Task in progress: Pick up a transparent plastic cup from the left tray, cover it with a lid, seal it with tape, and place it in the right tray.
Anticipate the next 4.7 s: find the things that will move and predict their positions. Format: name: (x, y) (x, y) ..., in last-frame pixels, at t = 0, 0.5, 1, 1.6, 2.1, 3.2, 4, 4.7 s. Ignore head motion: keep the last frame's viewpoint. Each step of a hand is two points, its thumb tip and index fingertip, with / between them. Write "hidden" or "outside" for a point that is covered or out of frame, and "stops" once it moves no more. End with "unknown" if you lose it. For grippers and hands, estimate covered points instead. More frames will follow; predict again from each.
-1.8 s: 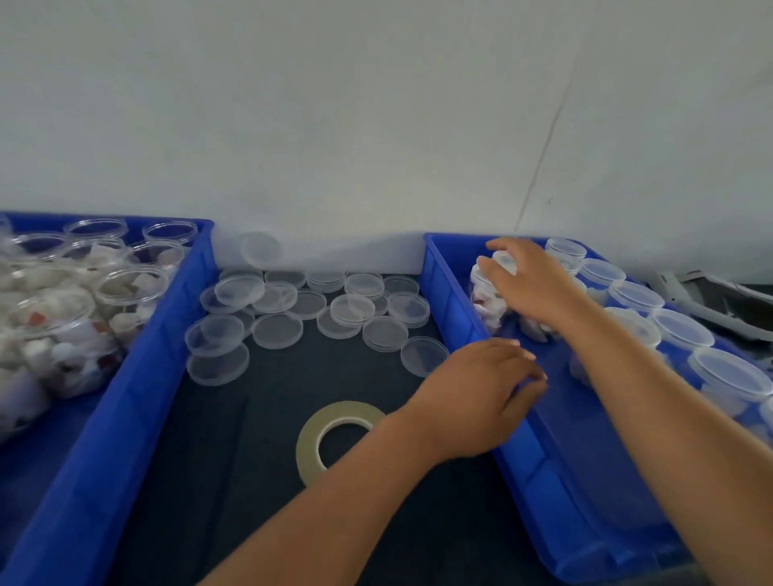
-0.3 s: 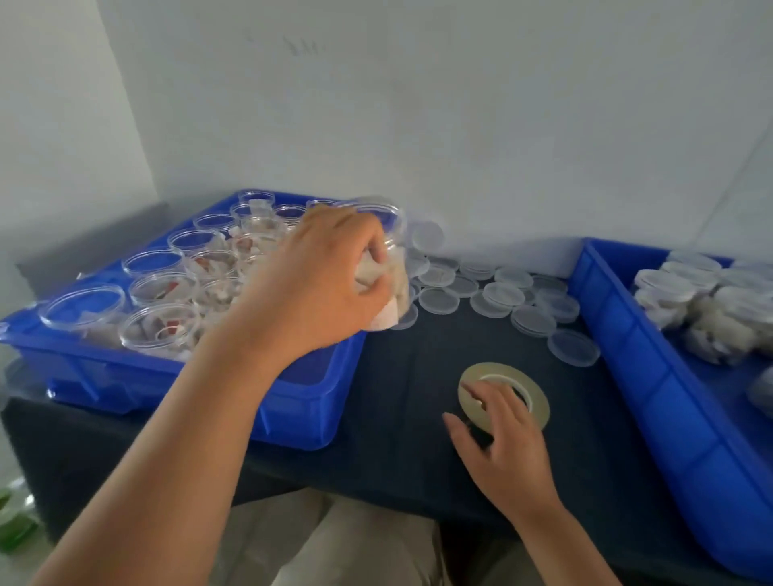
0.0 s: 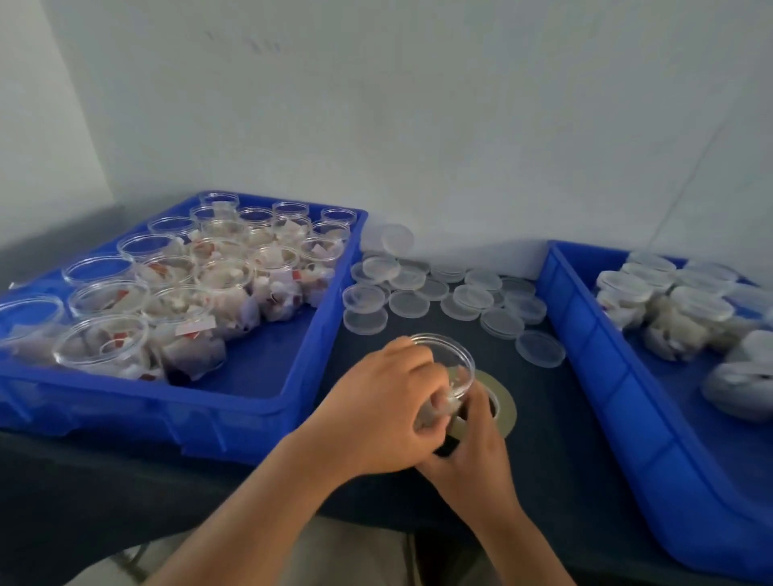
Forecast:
clear plastic cup with sachets: (437, 384) (424, 398) (423, 399) (424, 404) (426, 404) (436, 437) (439, 465) (436, 445)
translucent round lid: (364, 297) (366, 297) (378, 333) (388, 325) (420, 327) (449, 398) (459, 419) (444, 403)
translucent round lid: (365, 320) (376, 317) (379, 341) hidden hidden (388, 356) stops
left hand: (452, 417)/(439, 405) (374, 316)/(376, 300) (393, 355)/(391, 353) (417, 334)/(397, 328) (437, 320)/(439, 308) (499, 432)/(486, 416) (505, 439)/(512, 412) (475, 405)/(475, 388)
right hand: (397, 444)/(443, 372) (389, 453)/(438, 374) (388, 449)/(432, 375) (393, 447)/(438, 376) (394, 446)/(446, 372) (403, 448)/(425, 389) (412, 451)/(429, 394) (408, 443)/(429, 393)

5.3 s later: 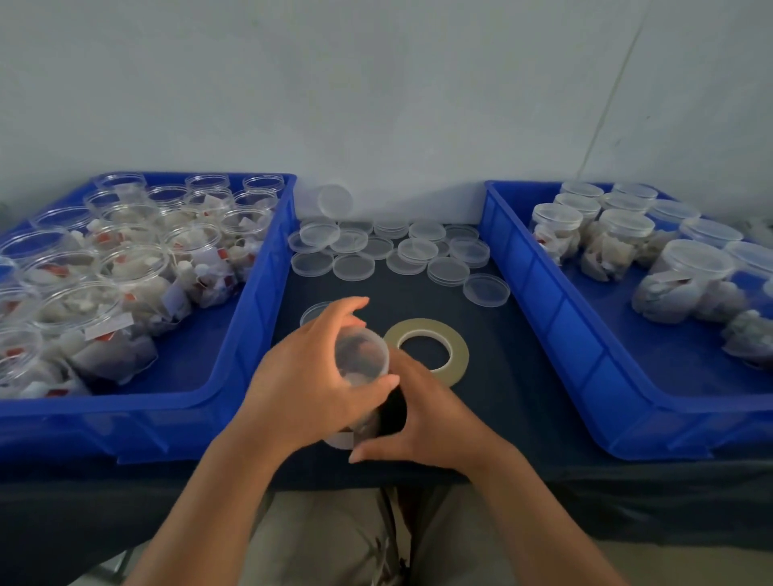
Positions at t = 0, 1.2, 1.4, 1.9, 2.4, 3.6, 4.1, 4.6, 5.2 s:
clear plastic cup with sachets: (355, 393) (402, 346) (402, 346) (402, 346) (403, 361) (403, 371) (403, 372) (397, 382) (384, 375)
translucent round lid: (358, 355) (402, 318) (402, 318) (402, 318) (404, 317) (404, 324) (405, 325) (405, 332) (396, 326)
yellowish tape roll: (425, 353) (476, 356) (475, 357) (479, 357) (476, 356) (476, 357) (480, 359) (479, 382) (464, 365)
left hand: (400, 381)/(371, 296) (449, 354)/(448, 344) (461, 369)/(451, 338) (415, 366)/(407, 343) (414, 329)/(386, 288) (445, 349)/(399, 309) (445, 357)/(400, 310) (440, 363)/(407, 318) (408, 345)/(375, 278)
right hand: (349, 441)/(355, 348) (467, 378)/(470, 381) (461, 386)/(467, 388) (452, 368)/(434, 359) (439, 343)/(434, 332) (442, 340)/(433, 335) (437, 339)/(437, 337) (429, 345)/(446, 326) (456, 352)/(434, 321)

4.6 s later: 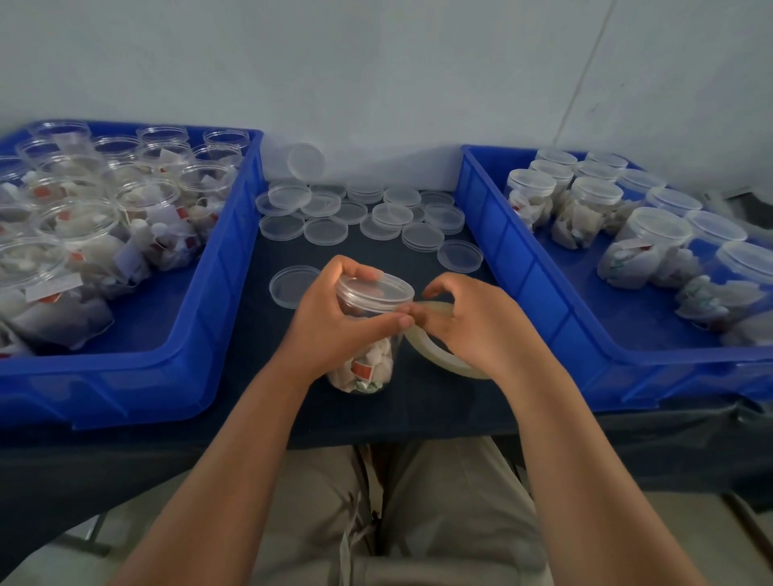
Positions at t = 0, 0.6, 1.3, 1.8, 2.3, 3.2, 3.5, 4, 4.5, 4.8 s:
clear plastic cup with sachets: (367, 340) (355, 334) (349, 341) (343, 325) (329, 331) (334, 331) (334, 328) (341, 330) (342, 324) (332, 321)
translucent round lid: (376, 290) (367, 285) (368, 292) (355, 293) (341, 284) (341, 285) (344, 281) (356, 284) (352, 285) (343, 277)
yellowish tape roll: (449, 340) (435, 322) (437, 319) (427, 325) (419, 320) (411, 321) (418, 315) (426, 300) (415, 296) (426, 305)
left hand: (411, 321)/(379, 277) (379, 304)/(346, 237) (356, 293)/(365, 281) (394, 304)/(327, 249) (350, 274)/(337, 250) (376, 283)/(323, 254) (348, 264)/(341, 255) (342, 244)/(368, 281) (378, 284)/(338, 261) (340, 253)/(340, 263)
right hand: (401, 305)/(418, 288) (428, 311)/(406, 280) (405, 306)/(386, 271) (389, 317)/(378, 289) (399, 315)/(379, 284) (366, 324)/(363, 271) (400, 291)/(389, 278) (381, 291)/(375, 269) (375, 288)/(365, 281) (363, 314)/(365, 271)

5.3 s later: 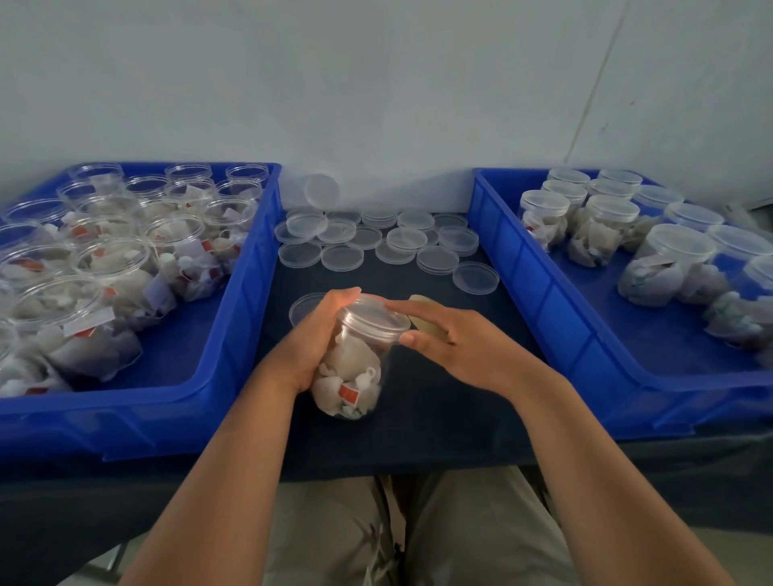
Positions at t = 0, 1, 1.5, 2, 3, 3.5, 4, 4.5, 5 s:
clear plastic cup with sachets: (356, 362) (347, 361) (358, 363) (349, 356) (346, 328) (359, 361) (368, 376) (375, 380) (387, 358)
translucent round lid: (373, 318) (357, 316) (374, 314) (359, 308) (349, 274) (359, 307) (370, 317) (376, 320) (400, 306)
yellowish tape roll: (440, 326) (435, 344) (442, 327) (433, 337) (526, 330) (452, 342) stops
left hand: (361, 290)/(388, 313) (351, 297)/(360, 295) (369, 283)/(375, 283) (402, 319)/(356, 292) (380, 265)/(344, 260) (384, 296)/(357, 292) (354, 280)/(368, 297) (335, 282)/(371, 297) (347, 263)/(386, 261)
right hand: (401, 330)/(384, 292) (396, 341)/(387, 296) (397, 328)/(387, 301) (388, 349)/(388, 342) (460, 345)/(470, 382) (407, 352)/(408, 349) (369, 329)/(379, 290) (355, 360)/(378, 295) (382, 347)/(377, 260)

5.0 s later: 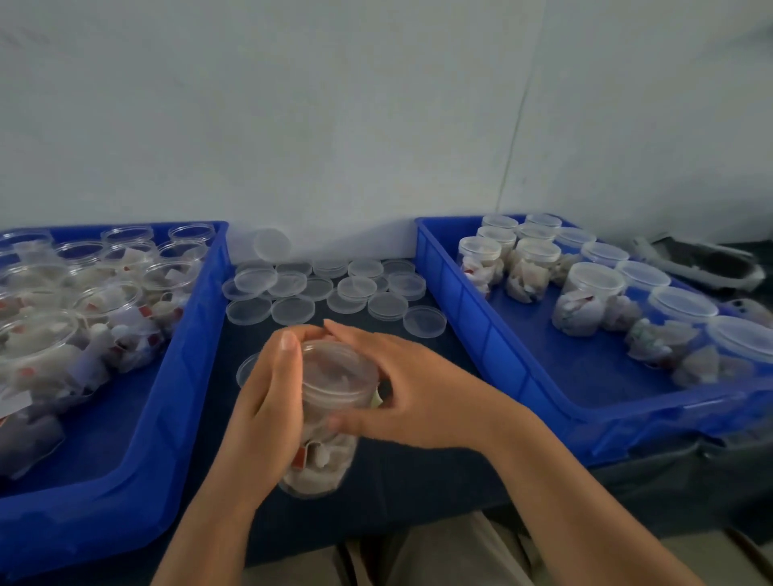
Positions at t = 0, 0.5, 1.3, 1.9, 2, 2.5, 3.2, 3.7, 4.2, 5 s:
clear plastic cup with sachets: (326, 425) (487, 242) (509, 283) stops
clear plastic cup with sachets: (14, 425) (14, 425) (14, 425) (14, 425) (14, 425) outside (232, 366) (342, 405) (335, 407) (341, 423)
translucent round lid: (335, 372) (503, 206) (517, 249) (516, 262) stops
translucent round lid: (258, 372) (258, 372) (258, 372) (258, 372) (258, 372) (258, 372) (260, 367) (260, 363) (286, 354) (343, 377)
left hand: (282, 332)/(323, 325) (330, 339)/(346, 345) (345, 373)/(360, 381) (314, 370)/(322, 376) (282, 380)/(290, 382) (1, 456)/outside (264, 348)/(231, 361) (277, 346)/(261, 333) (292, 337)/(293, 323) (386, 388)/(356, 355)
right hand: (323, 412)/(316, 323) (485, 235)/(512, 205) (491, 258)/(531, 228) (341, 404)/(349, 444) (331, 406)/(348, 449) (321, 430)/(352, 459) (305, 447)/(325, 394) (309, 447)/(345, 371) (309, 446)/(341, 369) (304, 450)/(320, 395)

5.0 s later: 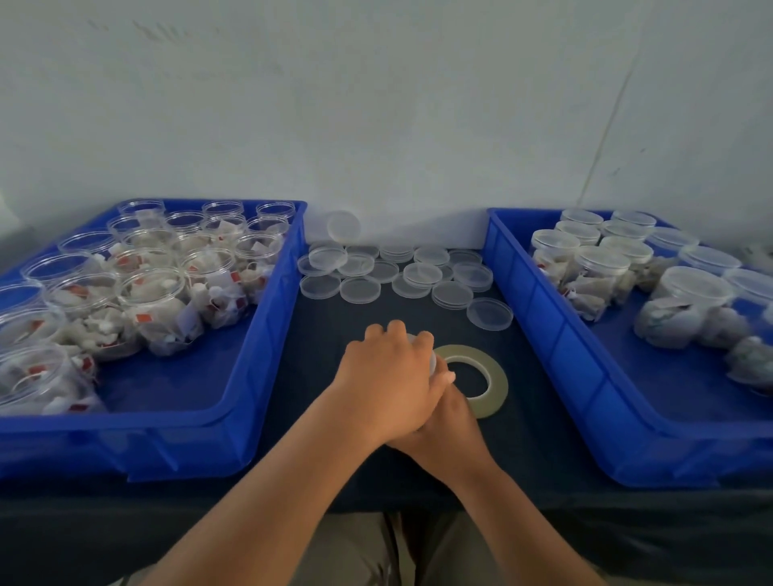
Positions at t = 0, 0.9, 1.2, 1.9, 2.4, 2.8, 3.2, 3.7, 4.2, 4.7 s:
clear plastic cup with sachets: (405, 399) (403, 413) (399, 406) (410, 411) (404, 414) (401, 406) (390, 403) (376, 385) stops
translucent round lid: (408, 356) (407, 368) (401, 369) (410, 370) (408, 375) (401, 372) (391, 375) (376, 355) stops
left hand: (452, 371)/(423, 336) (459, 373)/(439, 359) (422, 400)/(424, 326) (452, 362)/(427, 359) (446, 375)/(436, 358) (445, 385)/(406, 326) (430, 410)/(384, 332) (399, 392)/(372, 331) (454, 388)/(435, 340) (438, 396)/(428, 388)
right hand: (369, 418)/(388, 368) (375, 430)/(378, 378) (377, 422)/(395, 361) (385, 414)/(385, 382) (376, 431)/(381, 380) (372, 439)/(384, 370) (362, 441)/(393, 342) (445, 408)/(453, 402) (445, 417)/(455, 413) (441, 421)/(443, 388)

